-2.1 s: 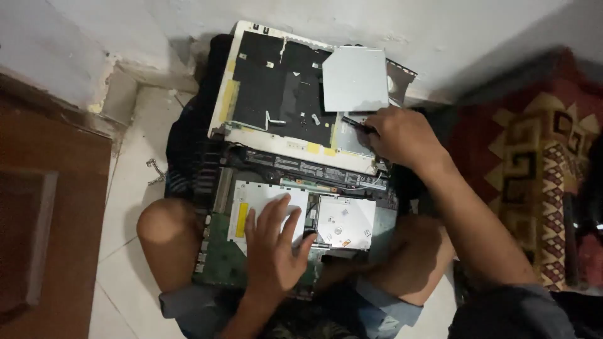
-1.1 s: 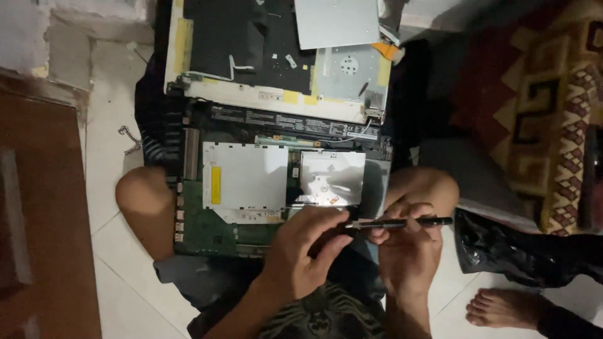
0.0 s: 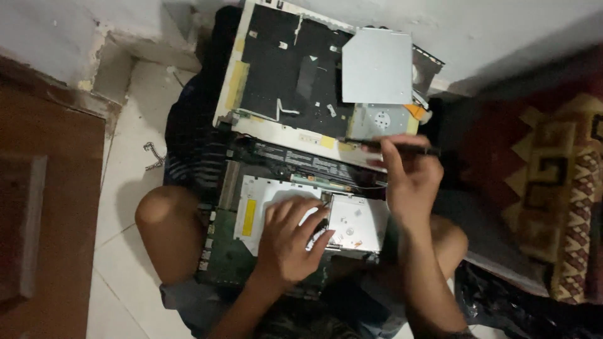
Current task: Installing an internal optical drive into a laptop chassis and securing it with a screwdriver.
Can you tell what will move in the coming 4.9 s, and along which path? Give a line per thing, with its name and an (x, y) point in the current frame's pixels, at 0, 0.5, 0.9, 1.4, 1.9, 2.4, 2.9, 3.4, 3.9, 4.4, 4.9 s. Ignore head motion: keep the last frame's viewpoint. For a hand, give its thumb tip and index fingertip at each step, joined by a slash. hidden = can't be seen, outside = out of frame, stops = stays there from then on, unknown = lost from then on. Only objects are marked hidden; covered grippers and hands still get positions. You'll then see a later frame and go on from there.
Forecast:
black precision screwdriver: (394, 147) (373, 125) (397, 232) (385, 302) (389, 316) (387, 338) (381, 325) (394, 326) (396, 324) (401, 330) outside
left hand: (333, 230)/(328, 211) (331, 229)/(326, 211) (312, 237)/(313, 214) (321, 306)/(332, 298) (330, 323)/(337, 318) (331, 323)/(335, 323) (332, 317)/(337, 310) (343, 317)/(347, 308) (347, 312)/(348, 314) (343, 322)/(340, 311) (350, 328)/(345, 313)
right hand: (387, 143)/(389, 143) (365, 122)/(363, 124) (396, 232)/(392, 230) (393, 301)/(385, 295) (396, 316)/(389, 310) outside/(390, 334) (383, 328)/(382, 318) (392, 331)/(399, 324) (393, 330)/(403, 322) (404, 337)/(414, 331) outside

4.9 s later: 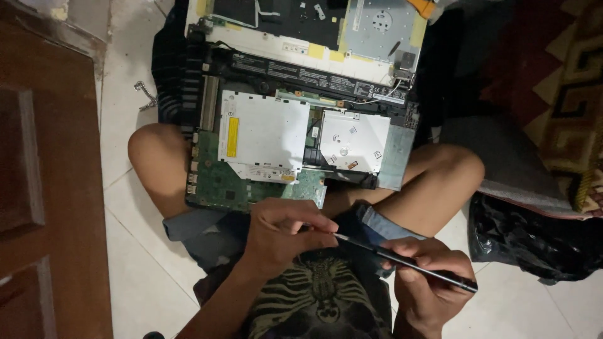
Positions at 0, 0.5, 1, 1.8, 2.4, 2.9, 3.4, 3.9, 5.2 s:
black precision screwdriver: (407, 262) (410, 263) (407, 255) (401, 261) (391, 266) (398, 271) (398, 268) (391, 260) (391, 264)
left hand: (337, 239)/(331, 223) (340, 245)/(332, 231) (341, 246)/(335, 232) (337, 238)/(331, 225) (332, 227)/(334, 217) (327, 229)/(333, 224) (327, 232)/(329, 228) (302, 249)/(322, 250) (311, 240)/(322, 231)
right hand: (405, 272)/(422, 266) (406, 271)/(423, 263) (408, 262)/(429, 251) (406, 274)/(427, 267) (385, 276)/(414, 277) (392, 278)/(421, 276) (394, 278)/(423, 274) (384, 265)/(408, 259) (383, 270)/(406, 266)

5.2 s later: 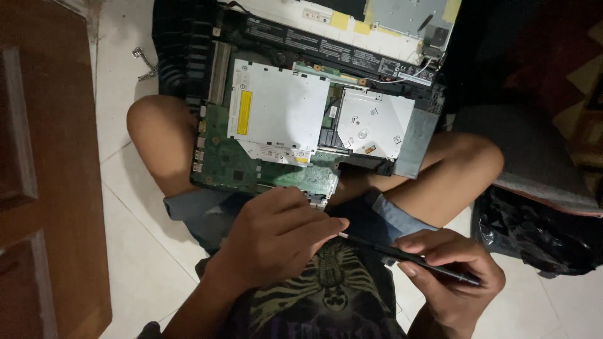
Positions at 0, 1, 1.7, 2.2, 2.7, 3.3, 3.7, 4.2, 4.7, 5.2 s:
black precision screwdriver: (411, 258) (420, 242) (460, 217) (462, 224) (459, 220) (463, 215) (457, 209) (457, 121) (436, 93) (432, 91)
left hand: (331, 230)/(343, 221) (339, 217)/(347, 210) (371, 166)/(383, 149) (385, 178)/(394, 162) (382, 172)/(393, 160) (385, 178)/(398, 162) (368, 169)/(391, 151) (364, 119)/(370, 93) (376, 122)/(370, 88) (374, 122)/(372, 88)
right hand: (402, 263)/(427, 261) (407, 243)/(415, 233) (476, 225)/(475, 211) (472, 230)/(477, 219) (475, 233)/(477, 218) (471, 217)/(475, 208) (469, 212)/(472, 205) (448, 115)/(456, 113) (423, 84)/(429, 83) (422, 82)/(427, 81)

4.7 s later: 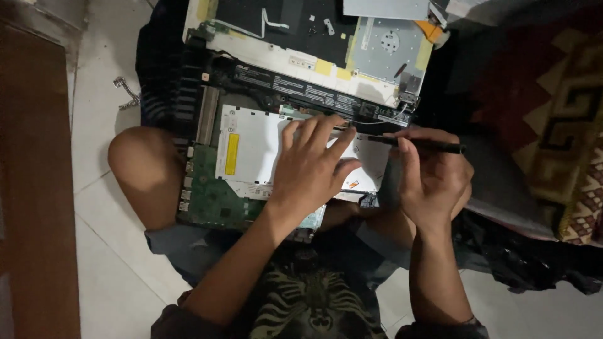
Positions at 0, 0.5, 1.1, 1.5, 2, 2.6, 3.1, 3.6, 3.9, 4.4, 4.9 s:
black precision screwdriver: (413, 143) (410, 142) (450, 181) (460, 202) (456, 222) (464, 230) (463, 233) (458, 236) (455, 242) (458, 235) (461, 222)
left hand: (359, 161)/(353, 131) (357, 161)/(355, 131) (370, 183)/(369, 173) (373, 196)/(372, 194) (376, 205)/(372, 207) (372, 203)/(368, 207) (371, 203)/(368, 208) (369, 203)/(364, 209) (369, 204)/(364, 206) (369, 202)/(365, 202) (365, 206)/(371, 183)
right hand: (402, 134)/(407, 134) (401, 133)/(405, 133) (459, 177)/(454, 175) (470, 199)/(468, 193) (470, 223)/(472, 215) (468, 228)/(474, 220) (464, 229)/(466, 222) (450, 232)/(459, 228) (440, 233)/(453, 232) (449, 226)/(459, 227) (457, 216)/(465, 213)

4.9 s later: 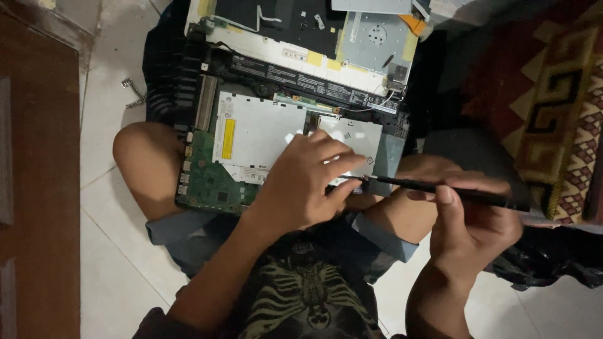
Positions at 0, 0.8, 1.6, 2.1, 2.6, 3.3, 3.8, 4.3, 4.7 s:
black precision screwdriver: (449, 192) (450, 197) (463, 211) (461, 215) (462, 220) (464, 220) (468, 229) (463, 203) (443, 202)
left hand: (358, 183)/(362, 161) (369, 192)/(366, 185) (369, 201)/(371, 192) (369, 198)/(362, 197) (367, 192)/(359, 196) (369, 191)/(355, 199) (369, 192)/(356, 199) (311, 137)/(313, 138) (291, 125)/(288, 120)
right hand: (444, 185)/(452, 184) (456, 191)/(457, 186) (468, 207)/(468, 201) (464, 213)/(467, 205) (463, 217)/(469, 210) (458, 214)/(466, 210) (453, 218)/(471, 216) (461, 193)/(464, 198) (448, 193)/(445, 196)

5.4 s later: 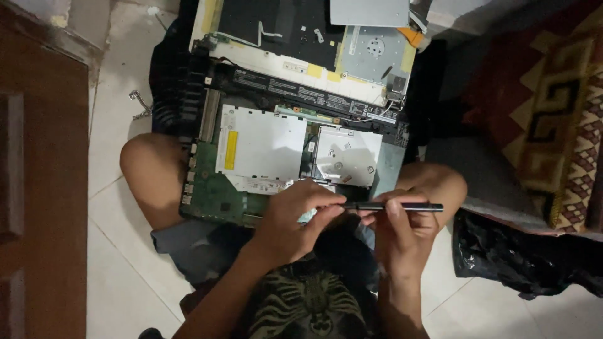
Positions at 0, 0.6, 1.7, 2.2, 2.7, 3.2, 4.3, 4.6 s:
black precision screwdriver: (394, 206) (423, 221) (461, 207) (476, 222) (452, 252) (390, 192) (348, 151) (348, 153)
small dark screwdriver bit: (386, 72) (386, 72) hidden hidden (399, 227) (334, 175) (299, 135) (301, 138)
left hand: (337, 209)/(341, 201) (293, 187)/(295, 202) (362, 79)/(367, 80) (411, 151)/(419, 152) (382, 213)/(397, 216) (320, 173)/(324, 152) (288, 138)/(289, 136) (285, 137)/(286, 134)
right hand: (390, 202)/(389, 202) (445, 222)/(438, 226) (471, 205)/(465, 212) (490, 227)/(480, 220) (459, 260)/(453, 244) (397, 197)/(395, 189) (343, 153)/(344, 145) (345, 155)/(345, 147)

